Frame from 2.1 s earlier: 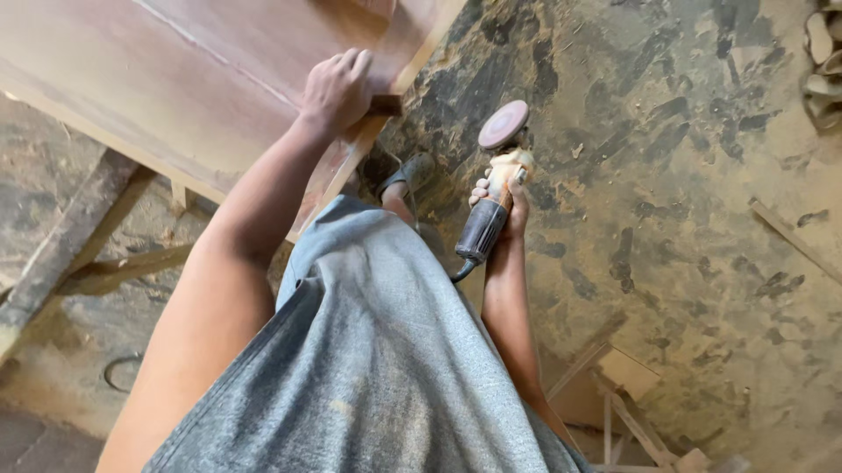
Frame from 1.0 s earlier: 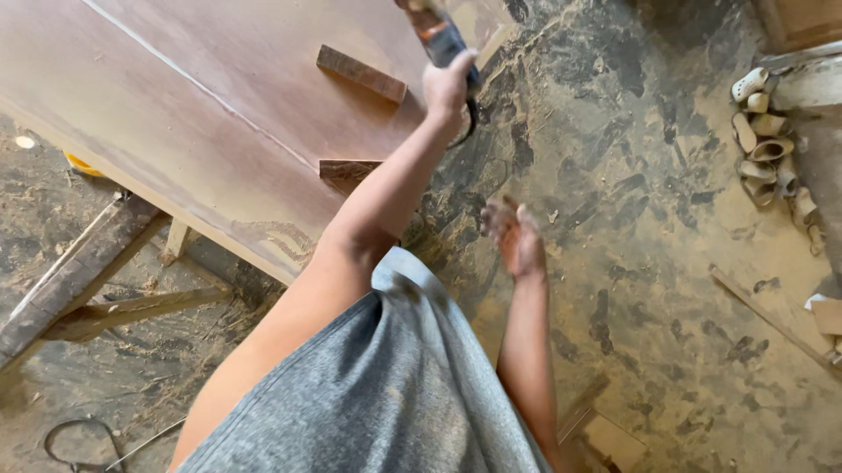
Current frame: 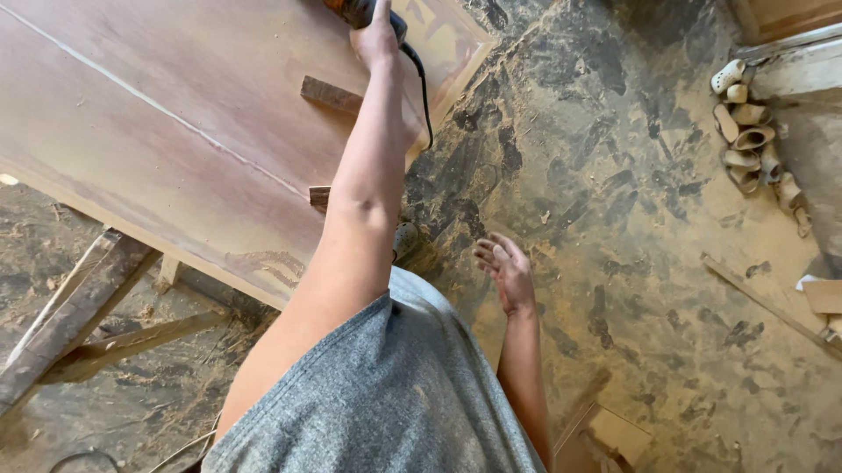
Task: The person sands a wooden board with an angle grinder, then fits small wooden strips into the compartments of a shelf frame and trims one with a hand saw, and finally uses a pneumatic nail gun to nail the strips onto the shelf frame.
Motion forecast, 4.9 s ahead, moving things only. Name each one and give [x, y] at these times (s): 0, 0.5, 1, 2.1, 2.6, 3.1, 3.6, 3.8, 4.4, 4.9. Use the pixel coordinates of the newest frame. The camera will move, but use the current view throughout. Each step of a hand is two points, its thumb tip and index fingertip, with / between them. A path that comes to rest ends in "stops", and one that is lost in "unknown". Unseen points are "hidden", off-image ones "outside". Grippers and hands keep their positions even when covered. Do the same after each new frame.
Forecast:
angle grinder with sanding disc: [353, 8] [481, 139] [510, 256] [533, 251] [537, 231] [537, 226] [528, 234] stops
thick pale wooden strip: [339, 99] [339, 99] [339, 99] hidden hidden hidden hidden hidden [639, 377] outside
thin pale wooden strip: [320, 197] [320, 197] [401, 196] hidden hidden hidden hidden hidden [841, 456] outside
left hand: outside [491, 206]/[473, 197] [377, 236]/[388, 185] [332, 104]/[343, 80] unknown
right hand: [497, 246]/[493, 234] [509, 199]/[491, 200] [500, 263]/[492, 261] [541, 236]/[530, 238] [547, 212]/[542, 217] [551, 205]/[546, 211] [558, 247]/[550, 250] [615, 293]/[601, 281] [655, 386]/[649, 377] outside

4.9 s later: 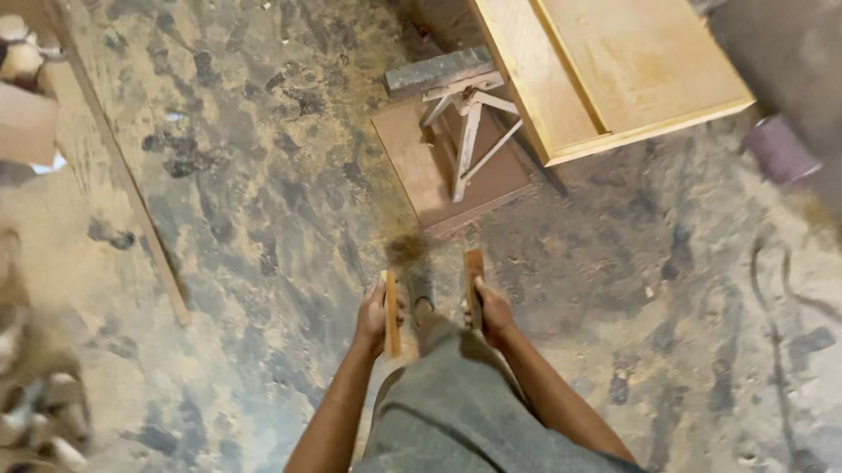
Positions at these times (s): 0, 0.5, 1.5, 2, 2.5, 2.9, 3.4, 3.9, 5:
thick pale wooden strip: [474, 286] [435, 97] [513, 28] [507, 43] [509, 18] [506, 17] [507, 13] [506, 4] [508, 12]
thin pale wooden strip: [392, 313] [331, 80] outside outside outside outside outside outside outside
left hand: [378, 281]/[396, 287] [330, 121]/[345, 124] outside outside outside outside outside outside outside
right hand: [479, 278]/[468, 295] [447, 98]/[427, 106] [504, 16]/[517, 25] [504, 23]/[510, 30] outside/[511, 1] outside/[514, 2] outside/[516, 4] outside/[505, 0] [499, 11]/[513, 18]

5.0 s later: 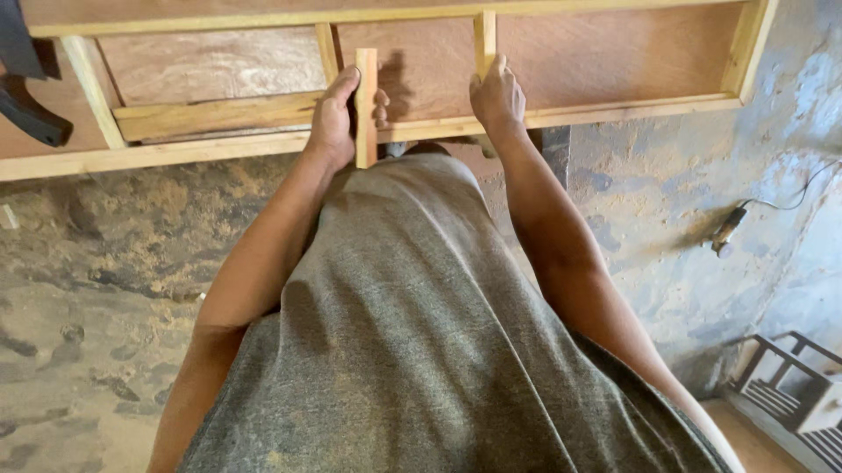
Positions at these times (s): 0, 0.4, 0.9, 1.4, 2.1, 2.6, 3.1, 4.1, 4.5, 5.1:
thick pale wooden strip: [485, 55] [481, 68] [481, 68] [481, 68] [481, 68] [501, 36] [337, 80] [249, 150] [257, 127] [276, 140]
thin pale wooden strip: [366, 108] [443, 108] [618, 49] [607, 55] [592, 46] [605, 44] [605, 44] [606, 47] [547, 54] [545, 57]
left hand: [354, 69]/[378, 69] [435, 78]/[434, 72] [400, 106]/[397, 94] [392, 107]/[390, 96] [378, 84]/[379, 87] [339, 95]/[350, 100] [269, 114]/[285, 104] [247, 130]/[257, 134] [258, 109]/[267, 116] [276, 121]/[283, 126]
right hand: [469, 67]/[498, 49] [429, 119]/[445, 91] [587, 68]/[607, 49] [577, 71]/[596, 54] [574, 46]/[603, 34] [490, 48]/[506, 39] [347, 105]/[357, 80] [587, 56]/[597, 59] [537, 68]/[553, 59] [536, 68]/[550, 60]

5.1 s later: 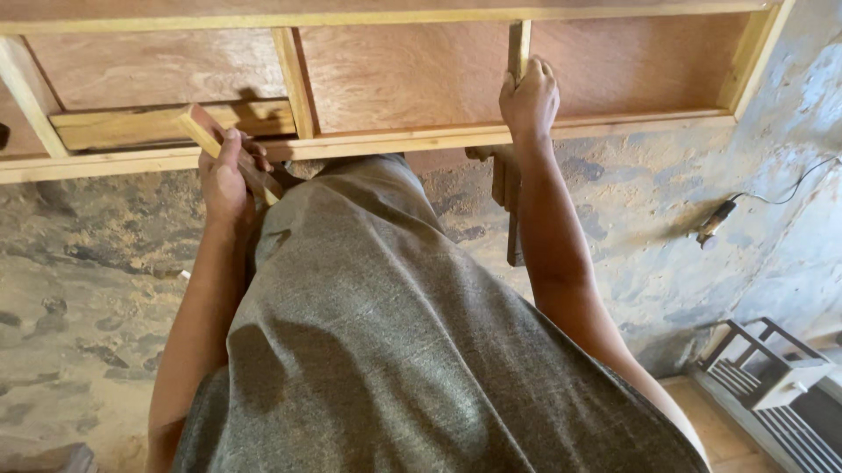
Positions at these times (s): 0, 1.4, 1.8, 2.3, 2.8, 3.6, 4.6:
thick pale wooden strip: [232, 155] [221, 151] [220, 157] [225, 158] [51, 120] outside outside
thin pale wooden strip: [518, 66] [515, 64] [517, 70] [518, 65] [511, 52] [225, 119] [225, 119]
left hand: [233, 132]/[242, 136] [223, 129]/[232, 133] [218, 134]/[229, 135] [226, 134]/[234, 135] [55, 106]/[58, 91] outside outside
right hand: [510, 75]/[525, 68] [502, 70]/[538, 34] [522, 82]/[530, 92] [507, 109]/[519, 104] [489, 48]/[520, 39] [248, 159]/[263, 139] outside/[18, 137]

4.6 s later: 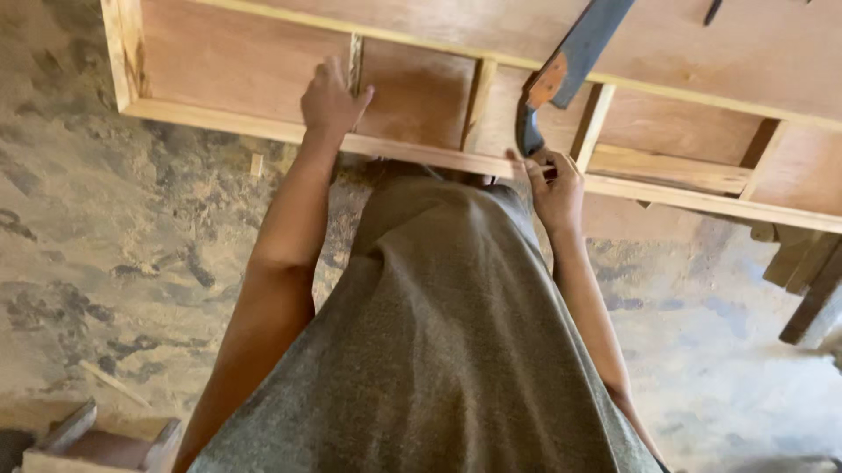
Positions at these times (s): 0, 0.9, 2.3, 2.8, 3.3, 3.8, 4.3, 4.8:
thick pale wooden strip: [479, 105] [479, 105] [479, 105] [471, 109] [458, 99] [456, 99] [490, 151] [486, 156]
rough-edged dark wooden strip: [354, 76] [352, 87] [296, 71] [297, 73] [297, 72] [300, 71] [403, 93] [381, 82]
left hand: [375, 76]/[339, 58] [380, 83]/[358, 87] [320, 65]/[300, 63] [315, 68]/[299, 71] [318, 68]/[300, 70] [320, 67]/[304, 72] [425, 85]/[398, 93] [407, 78]/[390, 74]
right hand: [531, 165]/[540, 158] [479, 180]/[497, 168] [467, 142]/[485, 140] [455, 116]/[476, 121] [443, 104]/[460, 111] [442, 105]/[462, 109] [475, 157]/[492, 158] [475, 158]/[482, 169]

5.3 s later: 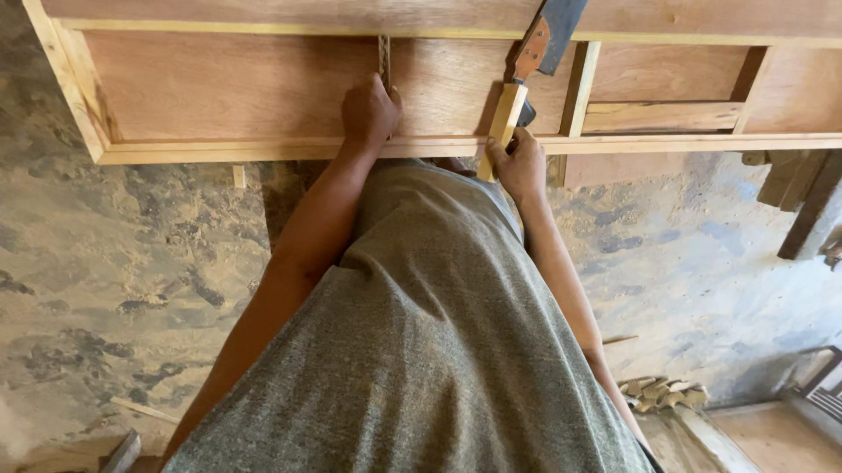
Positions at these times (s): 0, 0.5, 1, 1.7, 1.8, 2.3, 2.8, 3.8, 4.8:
thick pale wooden strip: [501, 131] [493, 126] [490, 135] [503, 160] [504, 164] [547, 176] [662, 221] [817, 217] outside
thin pale wooden strip: outside outside outside outside outside outside outside outside [838, 86]
rough-edged dark wooden strip: [385, 81] [377, 77] [383, 84] [397, 86] [400, 84] [432, 110] [509, 165] hidden hidden
left hand: [403, 74]/[383, 71] [396, 69]/[380, 70] [402, 26]/[377, 48] [397, 27]/[381, 39] [396, 28]/[381, 35] [419, 49]/[395, 37] [655, 223]/[668, 199] outside [806, 86]/[789, 77]
right hand: [491, 140]/[500, 145] [483, 137]/[494, 142] [482, 147]/[490, 143] [493, 168]/[499, 170] [494, 171]/[500, 174] [541, 185]/[550, 189] [650, 234]/[669, 225] [815, 220]/[814, 230] outside

